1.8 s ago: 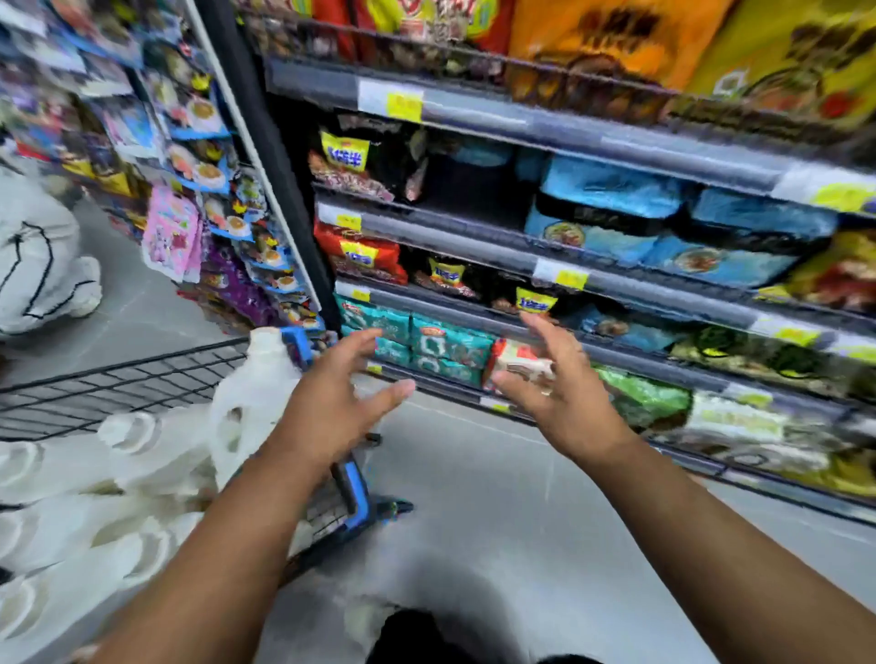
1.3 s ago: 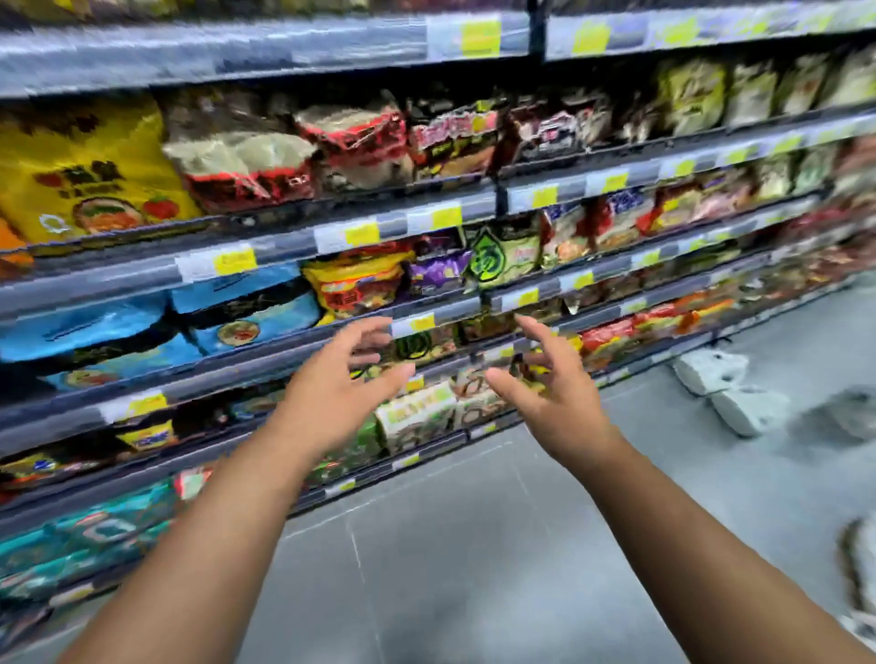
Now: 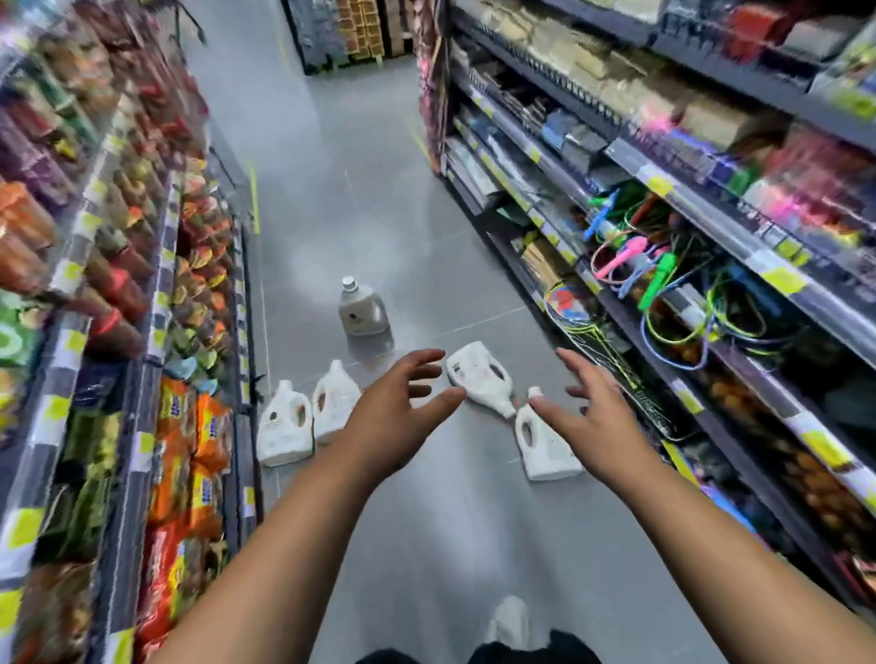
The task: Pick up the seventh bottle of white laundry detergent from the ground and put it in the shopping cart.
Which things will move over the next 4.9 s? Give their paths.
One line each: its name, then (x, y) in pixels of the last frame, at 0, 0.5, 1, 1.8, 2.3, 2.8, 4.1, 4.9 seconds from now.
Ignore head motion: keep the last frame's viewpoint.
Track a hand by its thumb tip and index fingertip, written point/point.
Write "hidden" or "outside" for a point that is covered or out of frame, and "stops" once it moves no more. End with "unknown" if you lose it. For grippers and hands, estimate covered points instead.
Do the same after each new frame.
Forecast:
white laundry detergent bottle: (546, 442) (546, 442) (546, 442) (547, 436) (543, 433) (568, 413) hidden hidden
left hand: (468, 379)/(453, 345) (555, 290)/(555, 277) (560, 357)/(559, 351) (551, 412)/(553, 396) (547, 408)/(547, 394) (571, 382)/(570, 363) unknown
right hand: (533, 394)/(555, 345) (584, 333)/(618, 315) (578, 396)/(607, 395) (544, 446)/(577, 457) (542, 445)/(572, 456) (566, 435)/(603, 443) unknown

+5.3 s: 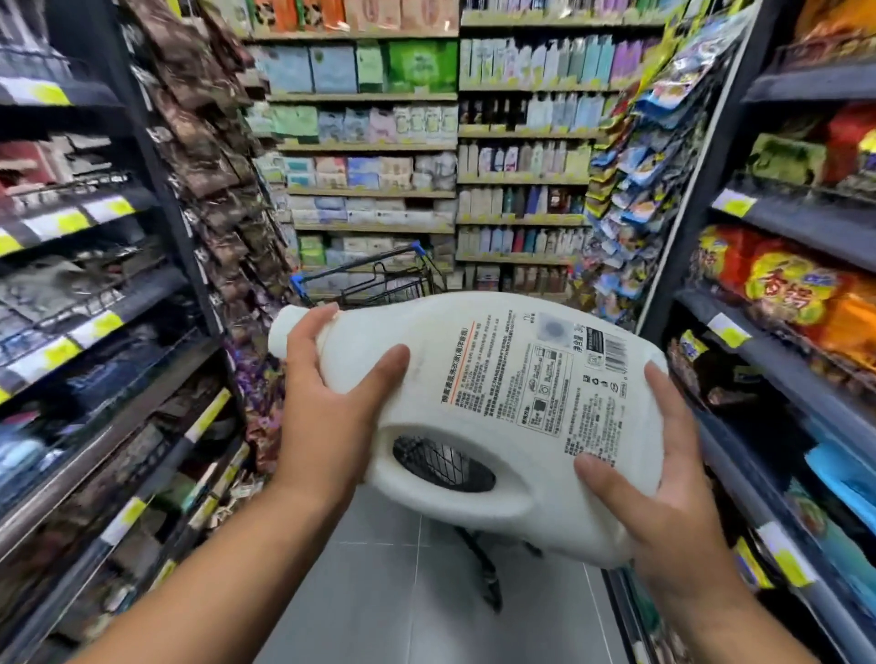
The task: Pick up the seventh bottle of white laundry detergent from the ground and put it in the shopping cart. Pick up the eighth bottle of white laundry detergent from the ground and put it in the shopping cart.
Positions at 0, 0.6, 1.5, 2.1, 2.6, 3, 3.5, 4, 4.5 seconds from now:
white laundry detergent bottle: (493, 415) (471, 293) (479, 342) (466, 366) (470, 388) (470, 388) (470, 388) hidden hidden
left hand: (399, 350)/(339, 305) (437, 289)/(418, 274) (469, 323)/(458, 316) (462, 346)/(453, 334) (462, 358)/(459, 344) (478, 356)/(481, 337) (549, 396)/(573, 378) outside unknown
right hand: (568, 471)/(647, 372) (506, 325)/(532, 296) (495, 353)/(520, 357) (475, 378)/(500, 379) (473, 370)/(503, 369) (490, 369)/(521, 364) (578, 430)/(608, 427) outside unknown

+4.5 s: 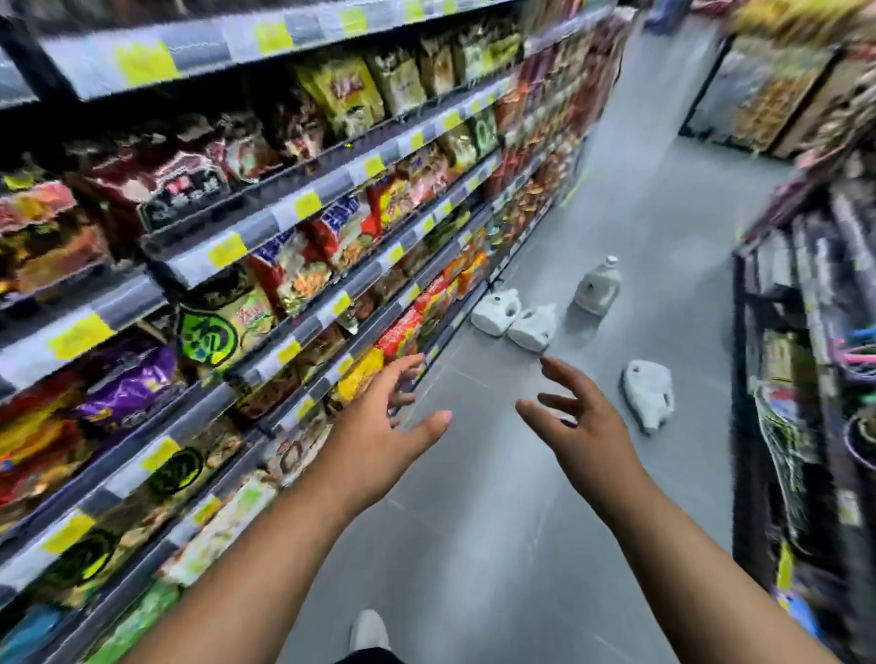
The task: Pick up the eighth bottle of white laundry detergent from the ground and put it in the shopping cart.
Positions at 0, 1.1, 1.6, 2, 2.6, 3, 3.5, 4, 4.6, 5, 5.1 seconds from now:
white laundry detergent bottle: (649, 393) (649, 393) (649, 393) (649, 393) (649, 393) (645, 394) (641, 397) (682, 396) (820, 290) (870, 196) (864, 177)
left hand: (453, 403)/(432, 345) (726, 200)/(724, 186) (764, 193)/(778, 184) (796, 252)/(809, 248) (709, 347)/(725, 344) (669, 374)/(681, 371) (667, 378)/(675, 380) (700, 372)/(709, 372) (848, 256)/(870, 256) outside outside
right hand: (521, 395)/(542, 351) (761, 249)/(787, 244) (773, 238)/(801, 247) (770, 279)/(799, 288) (694, 378)/(714, 397) (655, 400)/(667, 421) (661, 405)/(663, 415) (704, 402)/(704, 413) (854, 285)/(853, 298) outside outside

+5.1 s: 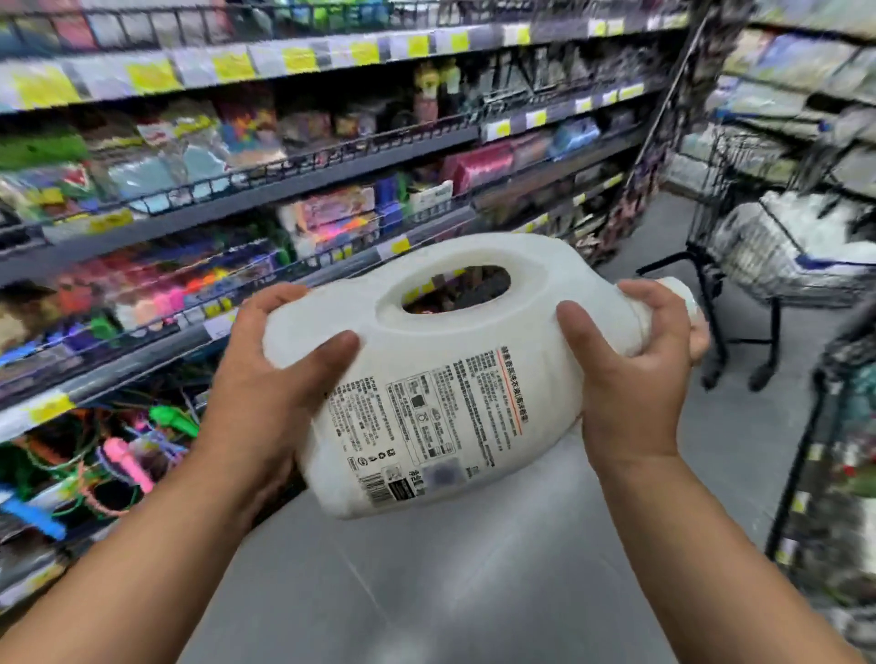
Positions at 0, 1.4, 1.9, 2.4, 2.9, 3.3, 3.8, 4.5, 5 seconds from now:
white laundry detergent bottle: (452, 372) (860, 143) outside outside outside (864, 173) (832, 188) (827, 200) (845, 180)
left hand: (365, 351)/(311, 296) (823, 122)/(811, 99) (864, 106)/(853, 93) outside outside (849, 162)/(847, 159) (831, 178)/(826, 178) (817, 198)/(822, 196) (860, 179)/(867, 178)
right hand: (559, 314)/(612, 289) outside outside outside outside outside (862, 205)/(873, 218) (844, 215)/(859, 229) outside

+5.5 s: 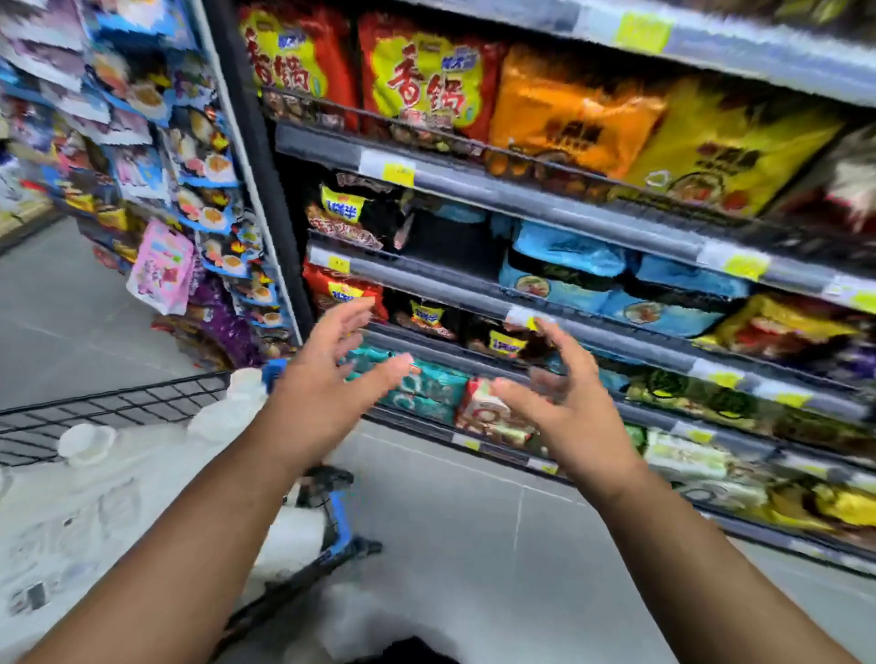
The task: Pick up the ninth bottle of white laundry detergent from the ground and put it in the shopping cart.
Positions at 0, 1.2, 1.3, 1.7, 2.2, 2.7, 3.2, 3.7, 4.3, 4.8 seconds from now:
left hand: (433, 363)/(402, 298) outside outside outside outside outside outside outside outside outside
right hand: (517, 386)/(558, 318) outside outside unknown

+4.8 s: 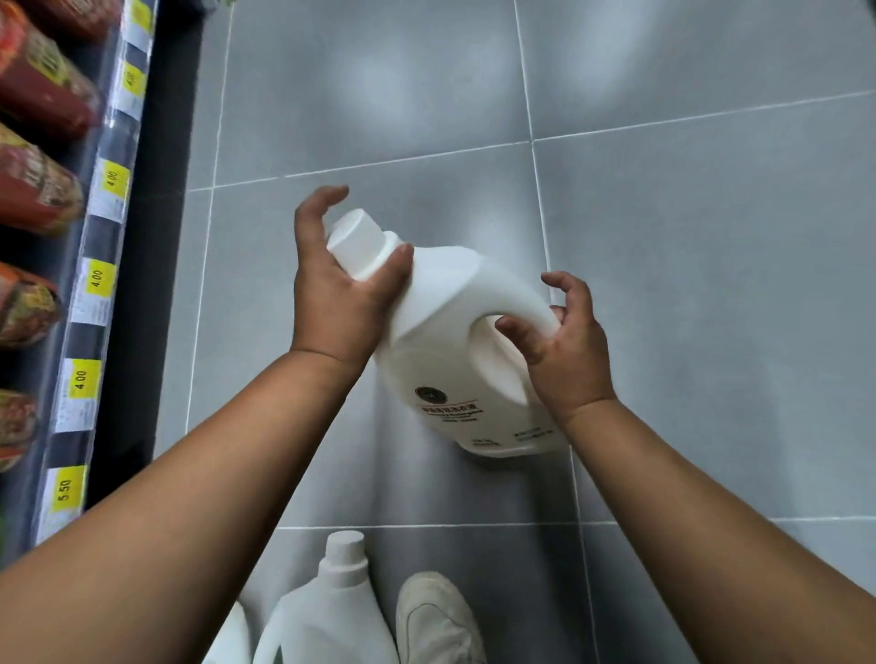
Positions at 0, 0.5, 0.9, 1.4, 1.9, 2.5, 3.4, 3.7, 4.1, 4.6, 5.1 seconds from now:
white laundry detergent bottle: (465, 349) outside hidden hidden hidden hidden hidden hidden hidden hidden hidden

